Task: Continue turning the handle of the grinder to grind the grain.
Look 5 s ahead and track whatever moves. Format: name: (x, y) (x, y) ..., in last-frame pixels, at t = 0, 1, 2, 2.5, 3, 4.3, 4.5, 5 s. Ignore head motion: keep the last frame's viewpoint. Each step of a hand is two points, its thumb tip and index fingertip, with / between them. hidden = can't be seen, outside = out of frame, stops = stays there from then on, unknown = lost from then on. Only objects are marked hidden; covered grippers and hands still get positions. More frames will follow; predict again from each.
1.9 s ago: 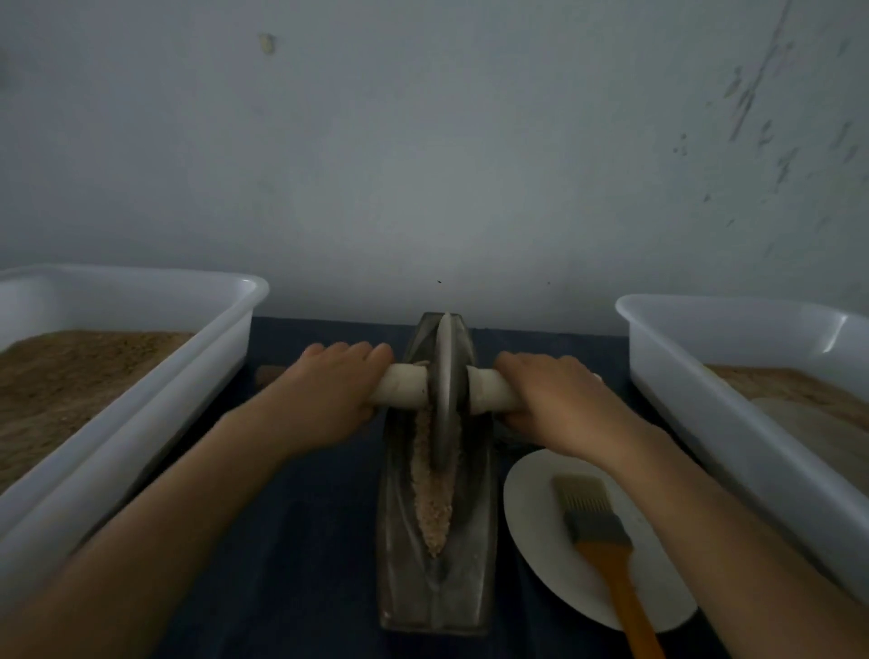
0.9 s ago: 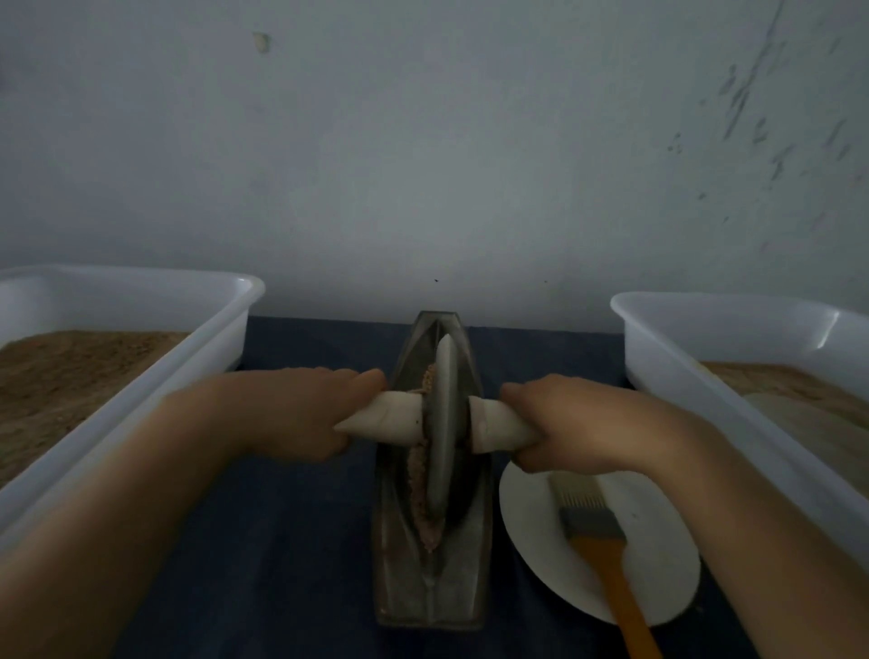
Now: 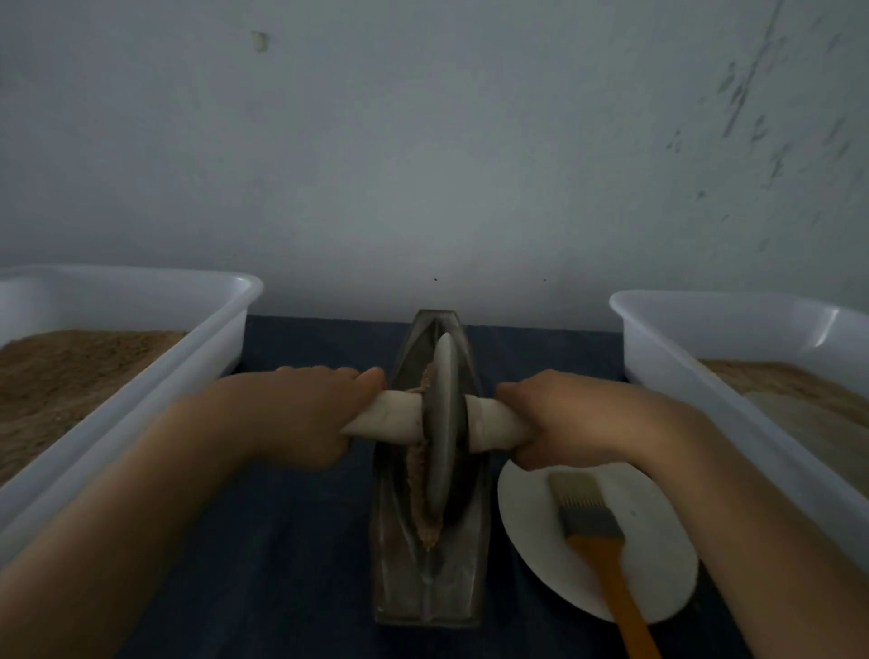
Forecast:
metal grinding wheel with white-wrapped handle: (443, 420) (440, 394) (440, 371) (440, 427) (444, 367) (440, 368) (437, 395) (435, 397)
left hand: (367, 440)/(384, 405) (378, 409)/(387, 371) (378, 385)/(394, 343) (360, 450)/(372, 424) (361, 375)/(395, 333) (368, 380)/(392, 337) (368, 410)/(388, 371) (361, 413)/(380, 390)
right hand: (504, 450)/(498, 430) (494, 411)/(489, 386) (490, 383)/(485, 360) (507, 454)/(503, 437) (492, 382)/(489, 359) (490, 379)/(483, 357) (495, 409)/(487, 386) (493, 415)/(486, 388)

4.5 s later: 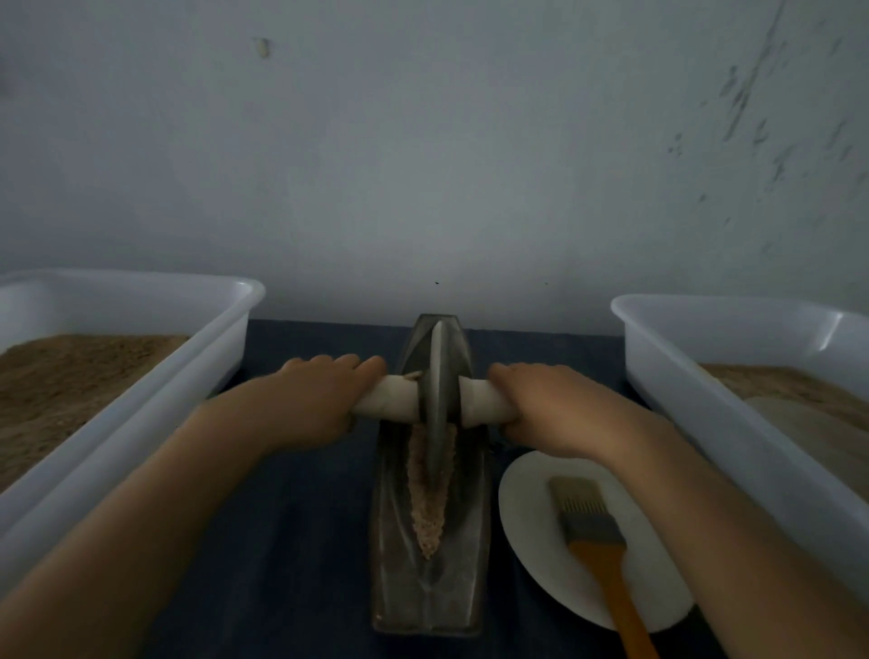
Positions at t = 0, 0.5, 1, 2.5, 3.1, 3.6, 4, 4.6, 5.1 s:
metal grinding wheel with white-wrapped handle: (439, 399) (436, 402) (438, 384) (438, 428) (442, 372) (443, 431) (440, 375) (439, 415) (441, 378)
left hand: (369, 415)/(389, 375) (362, 417)/(381, 394) (372, 397)/(394, 353) (356, 450)/(373, 430) (363, 384)/(392, 345) (360, 445)/(388, 411) (368, 382)/(392, 338) (360, 431)/(375, 400) (365, 382)/(382, 350)
right hand: (496, 413)/(488, 390) (494, 420)/(487, 393) (490, 394)/(481, 367) (499, 452)/(492, 421) (497, 390)/(486, 364) (504, 466)/(502, 438) (494, 387)/(487, 364) (499, 432)/(492, 402) (497, 392)/(490, 367)

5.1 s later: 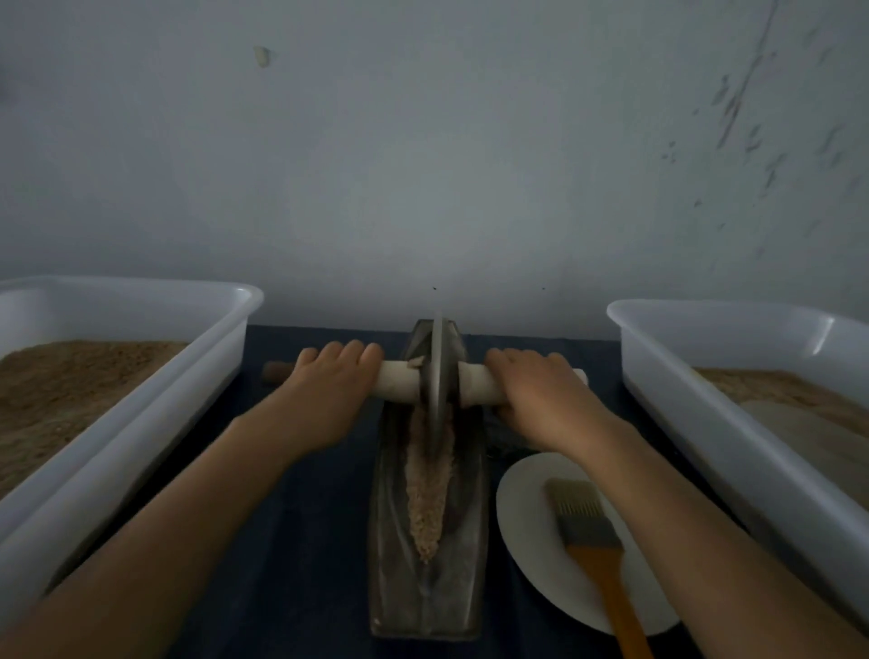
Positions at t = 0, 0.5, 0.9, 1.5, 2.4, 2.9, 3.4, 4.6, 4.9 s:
metal grinding wheel with white-wrapped handle: (439, 383) (437, 403) (437, 429) (438, 379) (439, 378) (437, 417) (436, 405) (437, 394) (437, 373)
left hand: (363, 388)/(380, 356) (364, 415)/(379, 375) (353, 452)/(360, 432) (370, 388)/(386, 350) (368, 386)/(390, 349) (361, 438)/(380, 400) (362, 416)/(377, 388) (364, 402)/(379, 373) (366, 383)/(388, 341)
right hand: (494, 397)/(487, 373) (498, 419)/(486, 392) (498, 457)/(487, 424) (495, 394)/(485, 369) (494, 392)/(486, 371) (495, 432)/(486, 405) (496, 423)/(488, 400) (493, 410)/(486, 390) (491, 389)/(482, 362)

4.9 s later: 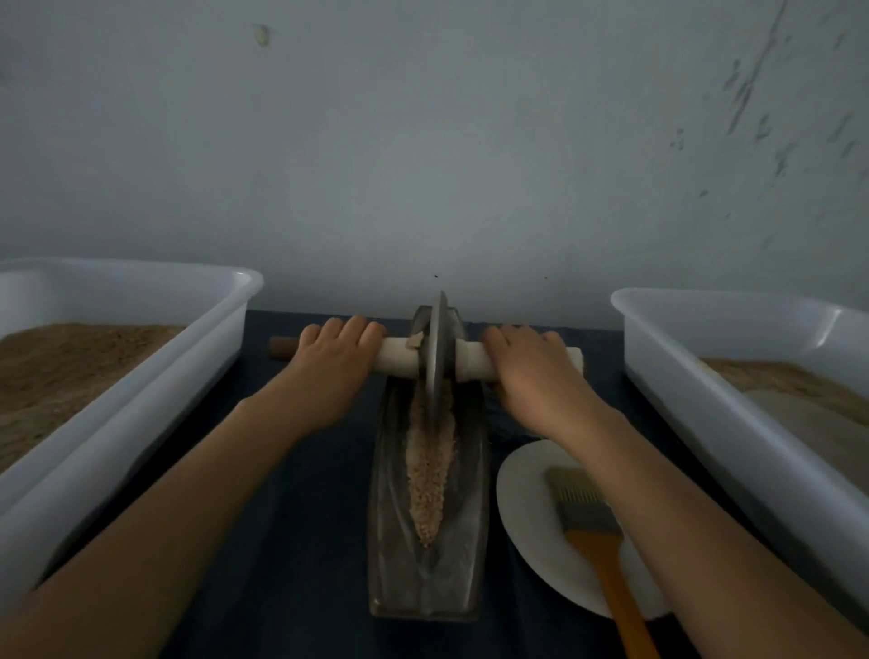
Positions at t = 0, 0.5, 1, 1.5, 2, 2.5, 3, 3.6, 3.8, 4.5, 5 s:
metal grinding wheel with white-wrapped handle: (439, 359) (438, 427) (444, 355) (436, 422) (443, 367) (438, 397) (441, 393) (439, 385) (440, 418) (441, 360) (440, 424)
left hand: (367, 368)/(389, 326) (349, 445)/(364, 418) (363, 364)/(386, 323) (349, 442)/(362, 417) (365, 376)/(387, 335) (362, 411)/(380, 373) (363, 403)/(375, 372) (374, 398)/(389, 355) (358, 435)/(377, 401) (368, 375)/(388, 334) (359, 447)/(364, 422)
right hand: (492, 376)/(483, 349) (500, 469)/(492, 439) (492, 374)/(488, 351) (501, 453)/(495, 427) (496, 380)/(488, 358) (498, 417)/(488, 392) (496, 419)/(493, 395) (498, 402)/(486, 374) (504, 447)/(491, 415) (497, 379)/(487, 355) (505, 453)/(492, 422)

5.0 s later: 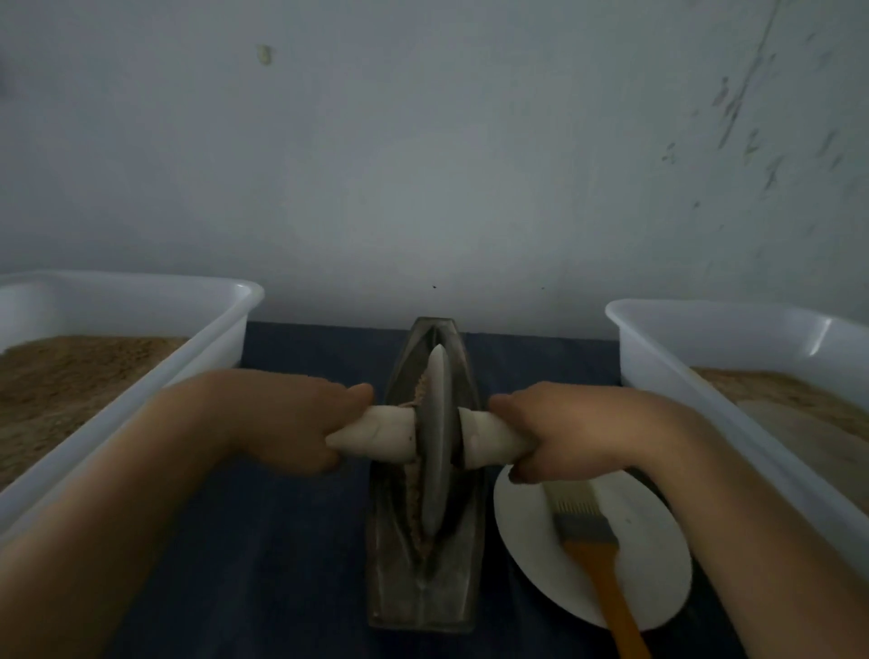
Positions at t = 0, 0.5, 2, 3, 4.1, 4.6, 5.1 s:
metal grinding wheel with white-wrapped handle: (437, 435) (437, 375) (436, 402) (438, 377) (434, 370) (434, 439) (438, 372)
left hand: (358, 459)/(362, 433) (371, 381)/(384, 348) (369, 417)/(381, 379) (376, 388)/(388, 348) (377, 379)/(386, 346) (354, 462)/(355, 438) (372, 380)/(383, 345)
right hand: (502, 464)/(489, 432) (494, 393)/(480, 365) (497, 417)/(482, 389) (492, 392)/(481, 368) (492, 388)/(480, 359) (498, 470)/(487, 436) (495, 387)/(483, 364)

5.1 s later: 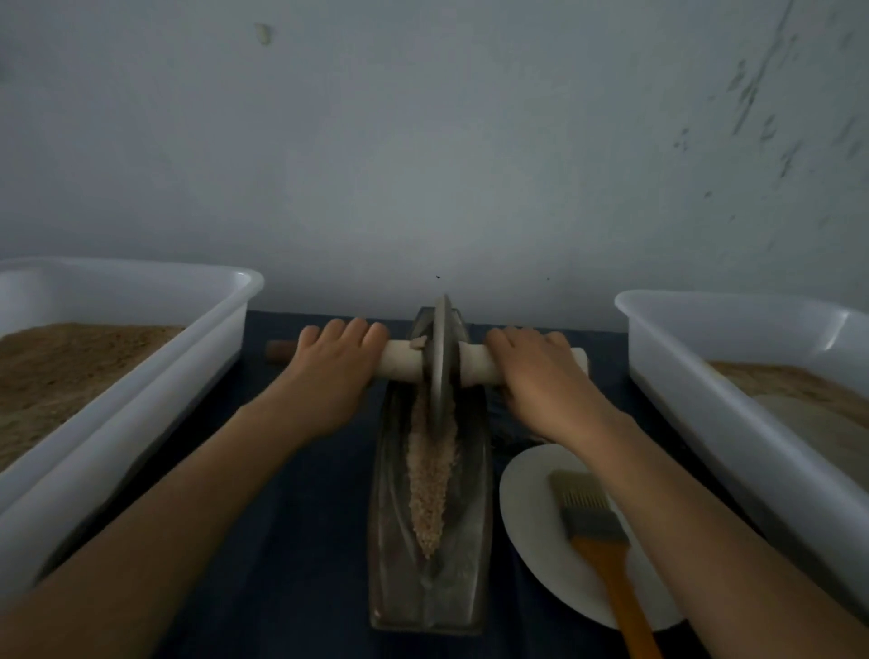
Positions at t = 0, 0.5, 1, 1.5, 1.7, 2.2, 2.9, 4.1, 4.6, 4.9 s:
metal grinding wheel with white-wrapped handle: (443, 363) (442, 410) (440, 381) (439, 377) (437, 412) (440, 377) (441, 421) (446, 432) (442, 370) (442, 372)
left hand: (375, 370)/(385, 335) (368, 428)/(379, 397) (372, 394)/(380, 359) (375, 387)/(384, 350) (364, 437)/(373, 405) (371, 389)/(378, 356) (374, 444)/(374, 419) (374, 444)/(374, 416) (385, 375)/(390, 342) (384, 378)/(389, 344)
right hand: (501, 379)/(488, 355) (498, 436)/(491, 407) (497, 396)/(487, 370) (500, 390)/(488, 364) (501, 435)/(489, 402) (499, 390)/(487, 364) (502, 450)/(491, 417) (511, 468)/(497, 434) (498, 387)/(487, 361) (495, 392)/(484, 361)

